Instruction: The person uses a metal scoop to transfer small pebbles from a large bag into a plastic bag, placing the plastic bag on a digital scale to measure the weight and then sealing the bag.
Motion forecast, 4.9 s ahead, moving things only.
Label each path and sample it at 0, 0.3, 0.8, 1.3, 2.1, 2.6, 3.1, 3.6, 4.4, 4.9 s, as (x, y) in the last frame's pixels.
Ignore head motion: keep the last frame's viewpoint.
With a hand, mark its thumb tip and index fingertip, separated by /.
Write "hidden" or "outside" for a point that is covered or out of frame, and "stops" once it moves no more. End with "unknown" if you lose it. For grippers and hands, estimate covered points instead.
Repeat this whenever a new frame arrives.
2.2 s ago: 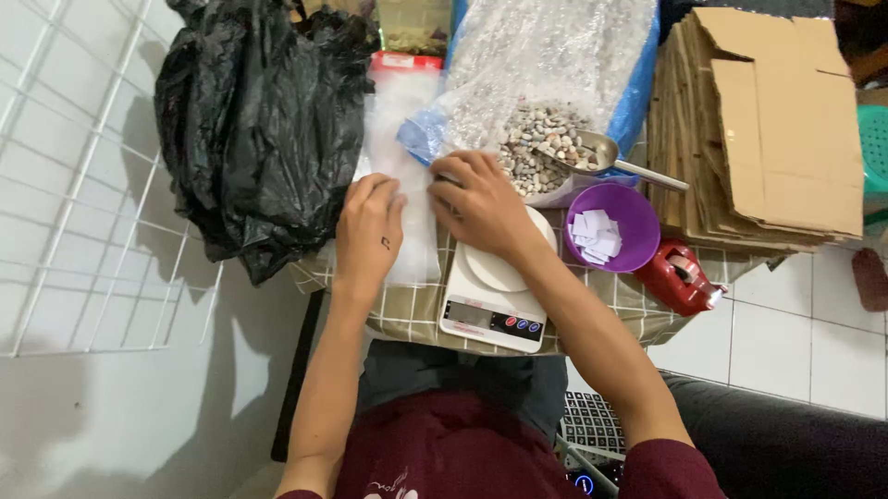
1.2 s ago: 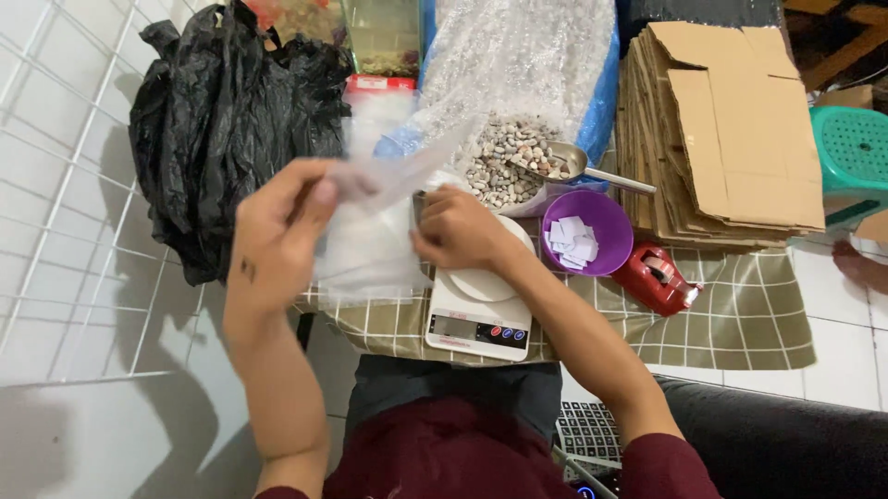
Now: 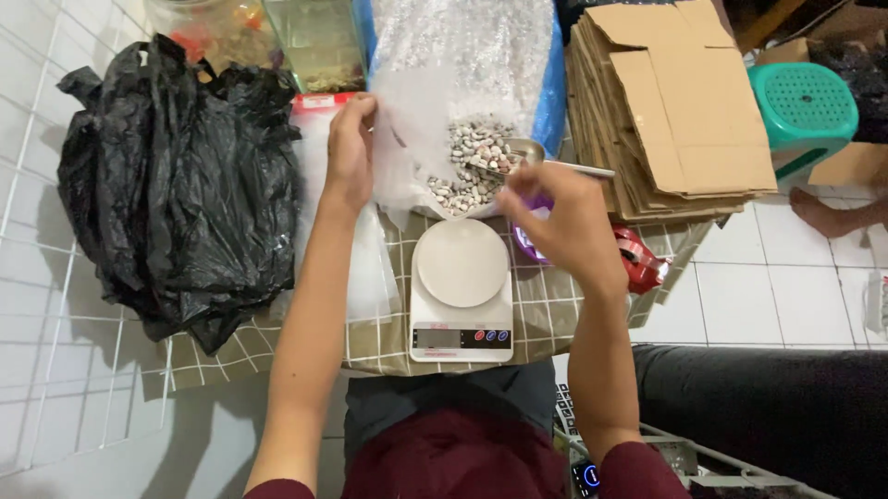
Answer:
clear plastic bag: (413, 136) (404, 137) (401, 139) (398, 138) (374, 112) (374, 93) (384, 90) (413, 79) (421, 84) (453, 93)
left hand: (371, 103)/(372, 115) (361, 108)/(365, 112) (362, 107)/(367, 110) (363, 109)/(369, 113) (337, 99)/(346, 93) (334, 90)/(347, 75) (326, 89)/(341, 100) (445, 131)/(431, 117) (413, 111)/(421, 108) (393, 108)/(403, 121)
right hand: (499, 199)/(505, 190) (533, 269)/(532, 253) (608, 287)/(663, 241) (602, 254)/(648, 256) (469, 344)/(509, 252) (456, 321)/(478, 240) (419, 137)/(420, 138) (430, 124)/(447, 127) (472, 104)/(477, 113) (468, 113)/(464, 106)

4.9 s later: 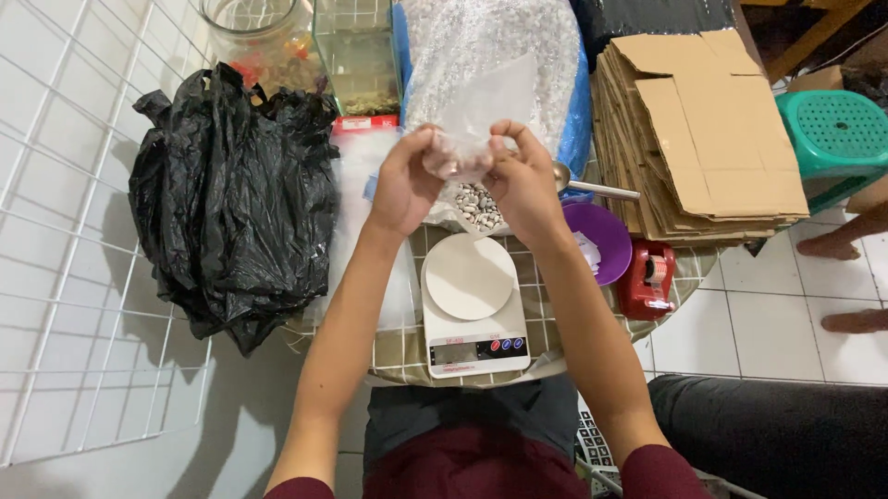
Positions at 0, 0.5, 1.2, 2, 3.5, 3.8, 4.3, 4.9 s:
clear plastic bag: (483, 118) (474, 124) (472, 124) (457, 90) (471, 131) (460, 120) (449, 107) (455, 96)
left hand: (427, 131)/(435, 143) (441, 136)/(450, 145) (459, 169)/(455, 142) (425, 139)/(418, 120) (427, 162)/(419, 174) (437, 154)/(428, 137) (439, 145)/(422, 143) (440, 143)/(424, 164)
right hand: (496, 136)/(493, 130) (471, 147)/(477, 146) (506, 133)/(489, 149) (484, 161)/(488, 135) (522, 128)/(503, 147) (481, 166)/(491, 124) (461, 153)/(492, 137) (486, 143)/(496, 137)

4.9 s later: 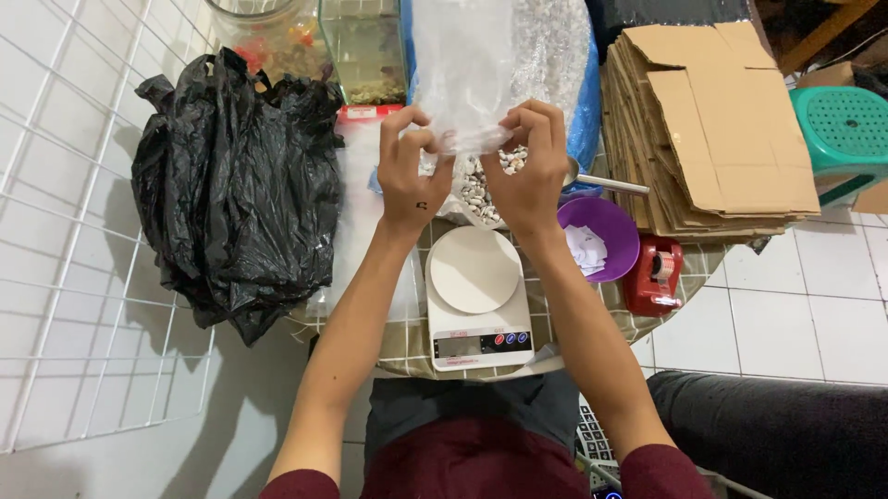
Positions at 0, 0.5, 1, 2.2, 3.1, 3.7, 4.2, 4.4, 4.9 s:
clear plastic bag: (465, 83) (475, 89) (468, 101) (478, 118) (479, 132) (480, 134) (475, 117) (481, 104) (472, 94)
left hand: (449, 132)/(431, 153) (456, 127)/(423, 147) (453, 127)/(443, 136) (456, 154)/(446, 147) (462, 140)/(454, 131) (441, 144)/(441, 110) (471, 169)/(451, 117) (461, 147)/(457, 119) (453, 133)/(447, 134)
right hand: (495, 133)/(506, 127) (502, 120)/(519, 114) (508, 122)/(508, 122) (507, 141)/(515, 117) (504, 129)/(514, 113) (525, 128)/(550, 125) (489, 158)/(527, 125) (485, 152)/(512, 127) (495, 139)/(510, 132)

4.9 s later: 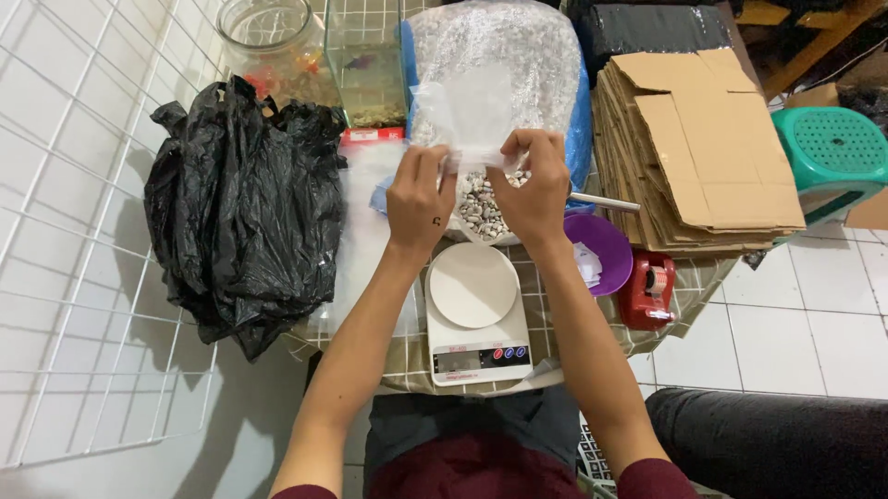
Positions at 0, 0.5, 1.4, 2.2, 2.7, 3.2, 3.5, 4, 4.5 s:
clear plastic bag: (469, 118) (477, 118) (469, 121) (461, 119) (468, 126) (476, 164) (481, 179) (468, 152) (463, 148)
left hand: (451, 154)/(446, 155) (452, 160)/(451, 175) (459, 155)/(442, 176) (445, 151)/(434, 174) (443, 157)/(437, 176) (440, 143)/(440, 155) (454, 151)/(457, 168) (431, 155)/(432, 149) (476, 164)/(427, 143)
right hand: (492, 160)/(506, 153) (526, 148)/(534, 156) (507, 139)/(529, 151) (511, 146)/(517, 127) (516, 151)/(525, 157) (517, 150)/(543, 108) (511, 134)/(517, 136) (471, 167)/(499, 139) (493, 151)/(497, 147)

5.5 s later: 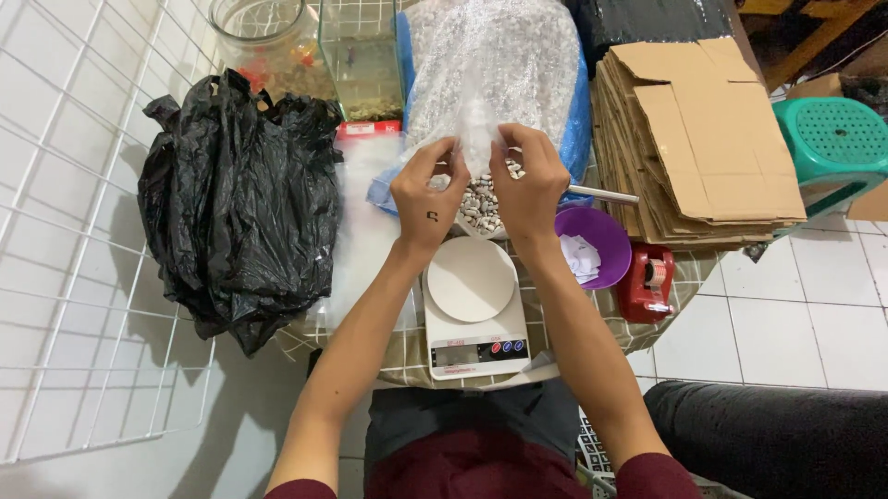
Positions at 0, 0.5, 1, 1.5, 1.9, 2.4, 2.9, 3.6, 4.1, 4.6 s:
clear plastic bag: (475, 128) (471, 130) (483, 123) (455, 139) (450, 128) (468, 130) (453, 125) (470, 163) (476, 170) (486, 139)
left hand: (458, 152)/(453, 139) (449, 148)/(449, 140) (476, 157)/(480, 153) (424, 136)/(428, 130) (424, 132)/(420, 122) (444, 136)/(441, 131) (433, 136)/(431, 131) (439, 131)/(439, 141) (483, 165)/(460, 141) (450, 132)/(422, 118)
right hand: (501, 140)/(503, 129) (494, 139)/(493, 150) (486, 155)/(494, 158) (499, 144)/(491, 153) (463, 166)/(472, 168) (466, 155)/(465, 158) (459, 164)/(457, 155) (486, 160)/(494, 163) (491, 183)/(497, 191) (476, 157)/(488, 139)

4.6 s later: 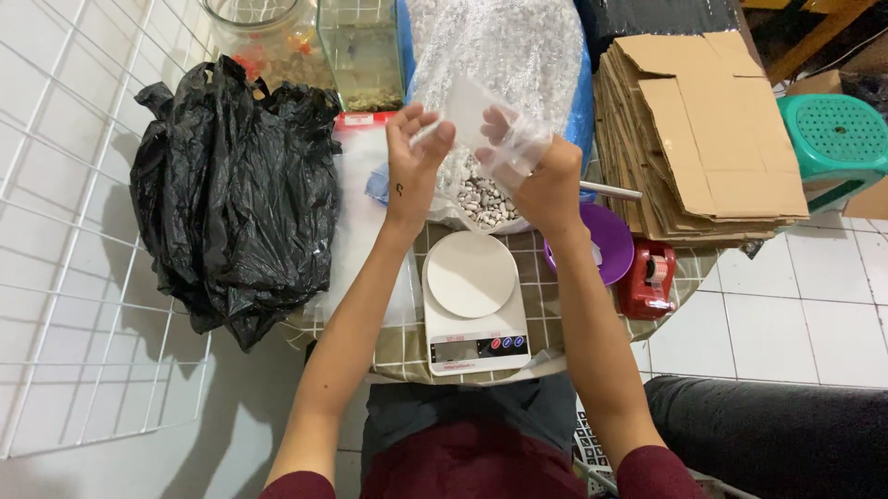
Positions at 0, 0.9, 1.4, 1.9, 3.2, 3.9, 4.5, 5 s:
clear plastic bag: (488, 132) (446, 151) (438, 150) (436, 150) (437, 153) (445, 153) (438, 149) (403, 151)
metal scoop: (599, 189) (549, 178) (552, 179) (559, 186) (563, 176) (508, 165) (484, 146) (537, 214)
left hand: (452, 124)/(423, 108) (451, 127)/(438, 121) (439, 133)/(417, 129) (430, 122)/(422, 110) (399, 119)/(429, 124) (441, 122)/(423, 133) (415, 122)/(439, 118) (366, 121)/(412, 113)
right hand: (479, 150)/(491, 131) (584, 199)/(580, 169) (585, 189)/(576, 179) (594, 199)/(589, 190) (599, 195)/(594, 185) (547, 178)/(544, 169) (514, 177)/(517, 171) (563, 227)/(568, 222)

